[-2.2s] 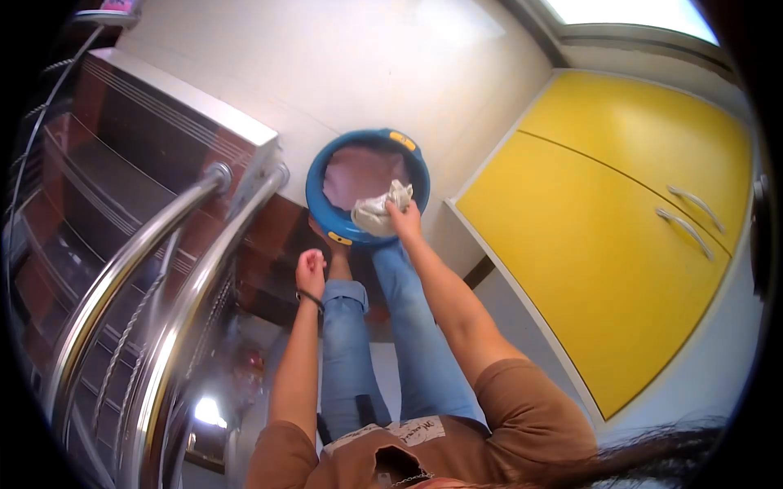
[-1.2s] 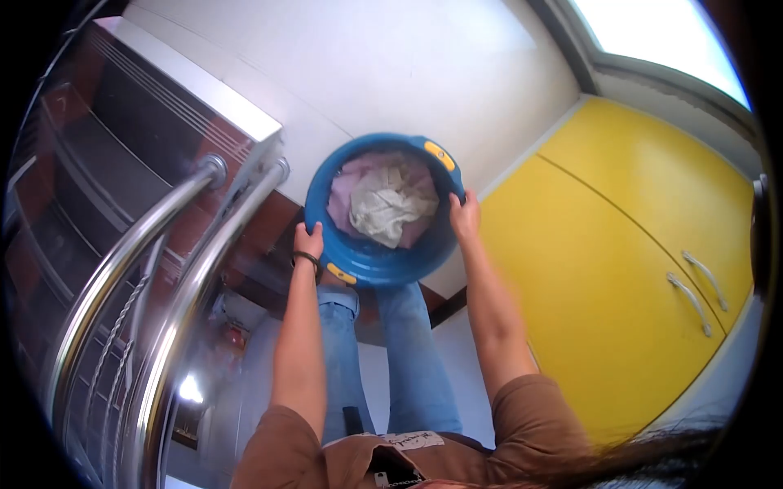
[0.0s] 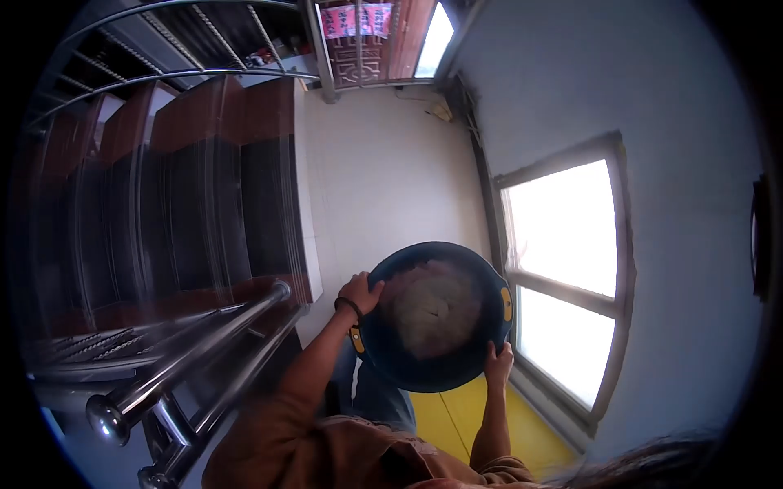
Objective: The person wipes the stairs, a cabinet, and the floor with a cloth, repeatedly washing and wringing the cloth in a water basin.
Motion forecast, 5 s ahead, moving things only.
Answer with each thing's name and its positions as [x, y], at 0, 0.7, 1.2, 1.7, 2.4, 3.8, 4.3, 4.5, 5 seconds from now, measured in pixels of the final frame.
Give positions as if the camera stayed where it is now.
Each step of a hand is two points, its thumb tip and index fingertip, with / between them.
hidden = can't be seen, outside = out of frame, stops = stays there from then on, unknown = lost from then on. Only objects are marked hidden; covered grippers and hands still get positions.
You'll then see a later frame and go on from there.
blue plastic basin with yellow handles: [432, 317] [317, 179] [202, 164] [182, 176] [190, 180] stops
pale beige cleaning cloth: [434, 312] [324, 184] [205, 169] [184, 177] [181, 181] [152, 170] [169, 178] [184, 178] [169, 180]
left hand: [381, 281]/[366, 277] [265, 202]/[266, 211] [180, 215]/[184, 222] [169, 224]/[169, 233] [197, 177]/[187, 190] [143, 190]/[146, 192] [165, 192]/[163, 196] [186, 195]/[182, 197] [188, 182]/[184, 186]
right hand: [490, 341]/[497, 344] [380, 142]/[394, 144] [220, 114]/[227, 109] [188, 135]/[191, 127] [178, 161]/[175, 160] [149, 158]/[150, 160] [172, 159]/[171, 160] [189, 157]/[185, 158] [163, 175]/[163, 177]

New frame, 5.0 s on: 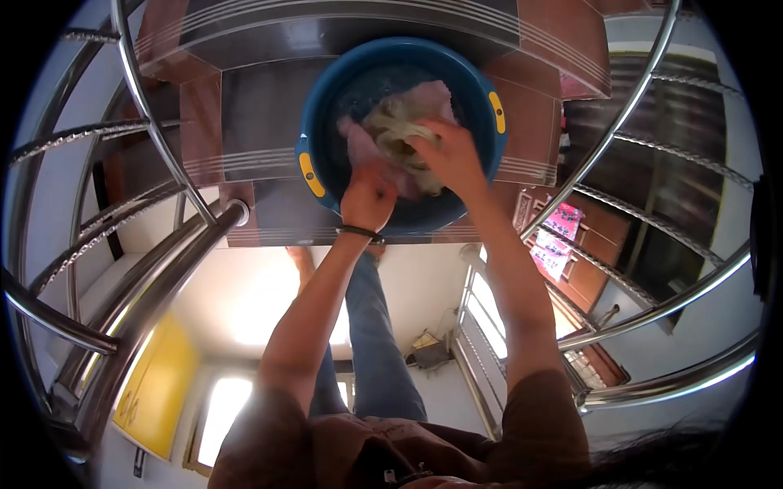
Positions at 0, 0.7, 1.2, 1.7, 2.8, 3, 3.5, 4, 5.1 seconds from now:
pale beige cleaning cloth: [404, 137] [411, 140] [395, 138] [446, 180] [445, 187] [455, 179] [462, 157] [437, 168] [439, 362]
left hand: [386, 180]/[383, 161] [448, 168]/[444, 150] [409, 167]/[391, 160] [410, 147]/[415, 140] [404, 135]/[429, 133] [429, 146]/[433, 142] [502, 241]/[513, 231] [486, 234]/[504, 213] [411, 374]/[416, 332]
right hand: [415, 141]/[415, 128] [444, 143]/[452, 118] [418, 141]/[434, 129] [457, 195]/[485, 163] [466, 172]/[464, 145] [499, 149]/[479, 140] [467, 163]/[446, 151] [423, 196]/[426, 184] [470, 357]/[475, 322]

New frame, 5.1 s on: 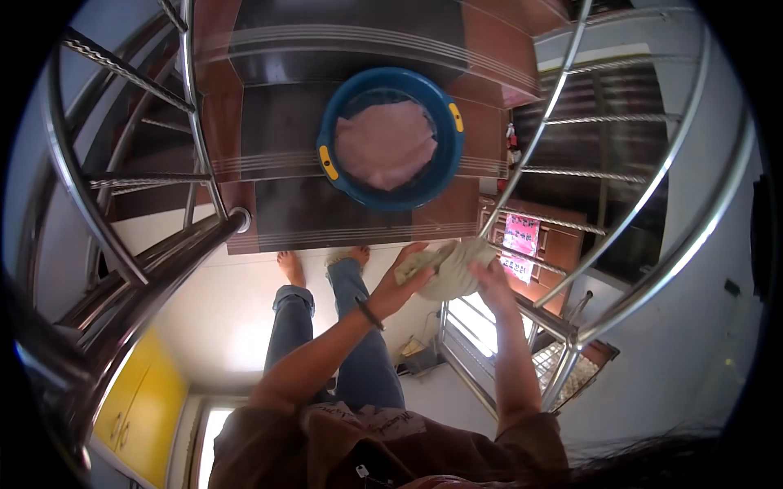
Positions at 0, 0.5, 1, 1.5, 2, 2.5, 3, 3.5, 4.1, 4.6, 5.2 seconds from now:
pale beige cleaning cloth: [448, 269] [444, 415] [325, 463] [206, 467] [155, 432] [129, 308] [149, 232] [158, 229] [173, 272] [179, 265] [173, 330]
left hand: [430, 272]/[427, 246] [388, 404]/[385, 383] [331, 433]/[345, 424] [208, 474]/[208, 458] [165, 454]/[166, 448] [106, 342]/[106, 339] [142, 296]/[142, 292] [144, 293]/[144, 288] [152, 295]/[152, 292] [150, 297]/[152, 295] [147, 334]/[141, 308]
right hand: [470, 260]/[466, 241] [484, 455]/[497, 435] outside [211, 478]/[213, 458] [157, 424]/[158, 415] [124, 302]/[131, 296] [155, 250]/[154, 230] [158, 241]/[152, 230] [167, 279]/[163, 280] [180, 277]/[173, 267] [170, 327]/[184, 321]

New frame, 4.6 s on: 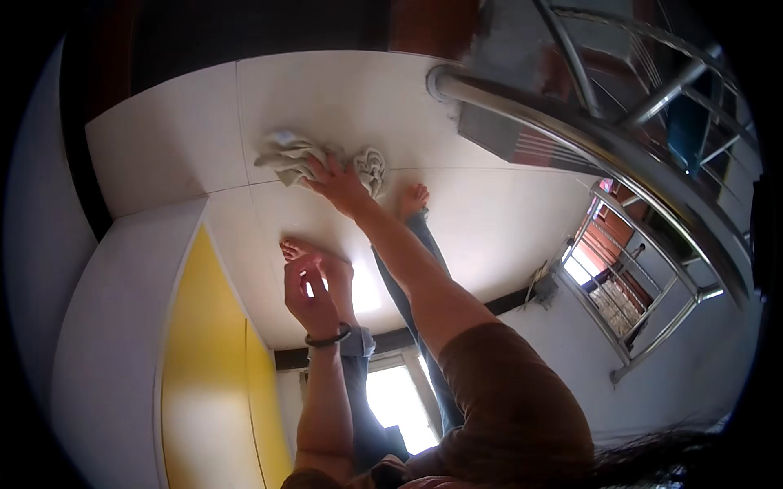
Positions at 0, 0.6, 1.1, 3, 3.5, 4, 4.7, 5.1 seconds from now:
pale beige cleaning cloth: [321, 165] [528, 352] [547, 372] [540, 301] [408, 167] [505, 243] [486, 249] [450, 301]
left hand: [309, 265]/[313, 256] [554, 411]/[554, 364] [654, 426]/[663, 393] unknown
right hand: [320, 190]/[304, 171] [551, 353]/[543, 319] [562, 371]/[556, 355] [524, 322]/[538, 306] [405, 180]/[405, 165] [492, 238]/[503, 239] [475, 251]/[485, 247] [442, 301]/[444, 310]

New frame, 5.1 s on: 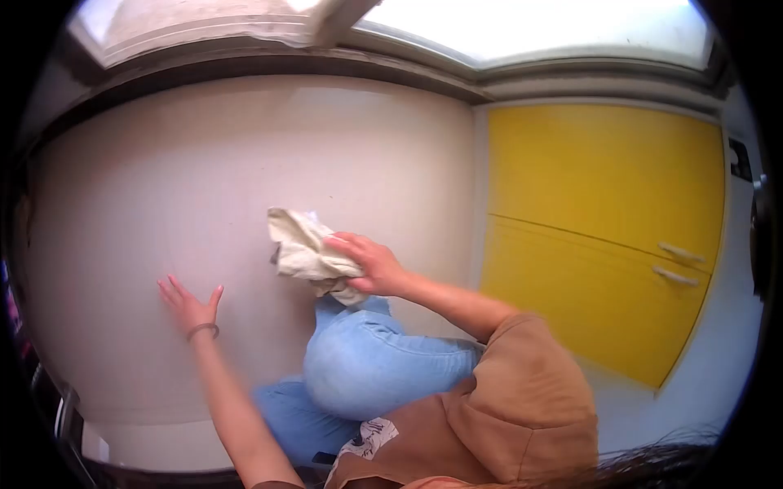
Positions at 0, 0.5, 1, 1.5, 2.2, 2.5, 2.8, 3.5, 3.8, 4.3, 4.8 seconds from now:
pale beige cleaning cloth: [312, 253] [428, 287] [364, 133] [432, 173] [403, 199] [388, 207] [242, 197] [406, 302] [389, 263] [255, 182] [413, 217]
left hand: [214, 290]/[164, 276] [226, 290]/[174, 266] [226, 291]/[172, 266] [232, 288]/[175, 269] unknown
right hand: [349, 278]/[330, 245] [422, 275]/[438, 279] [353, 169]/[357, 138] [423, 168]/[440, 157] [404, 207]/[413, 190] [360, 217]/[373, 201] [237, 227]/[226, 200] [399, 287]/[422, 287] [368, 262]/[391, 257] [252, 182]/[264, 160] [402, 225]/[424, 207]

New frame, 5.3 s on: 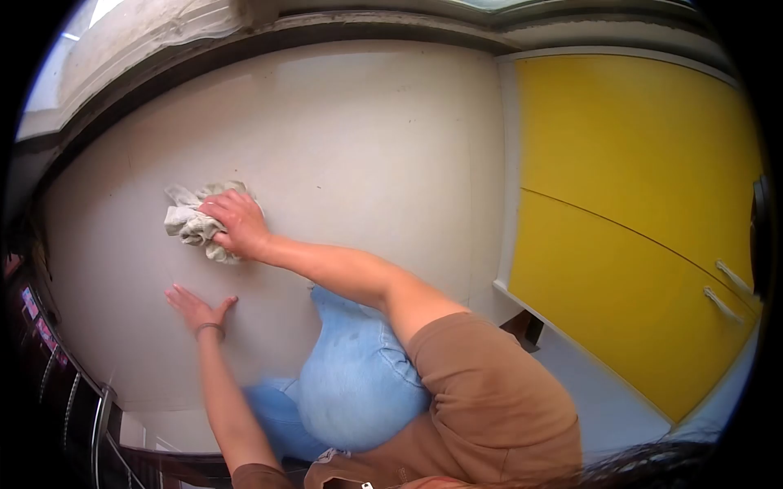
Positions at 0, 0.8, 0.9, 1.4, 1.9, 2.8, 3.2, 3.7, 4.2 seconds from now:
pale beige cleaning cloth: [209, 220] [282, 146] [205, 212] [279, 116] [116, 262] [132, 317] [138, 250] [222, 355] [154, 371]
left hand: [231, 302]/[172, 285] [235, 300]/[175, 289] [236, 302]/[175, 288] [230, 296]/[172, 285] [229, 349]/[183, 342] [205, 369]/[182, 369] [213, 427]/[198, 430] [225, 443]/[204, 454] [226, 447]/[209, 458]
right hand: [219, 238]/[205, 210] [276, 179]/[267, 144] [211, 230]/[190, 212] [270, 144]/[264, 109] [128, 268]/[116, 271] [134, 316]/[119, 306] [149, 262]/[130, 247] [247, 356]/[233, 371] [175, 376]/[173, 379]

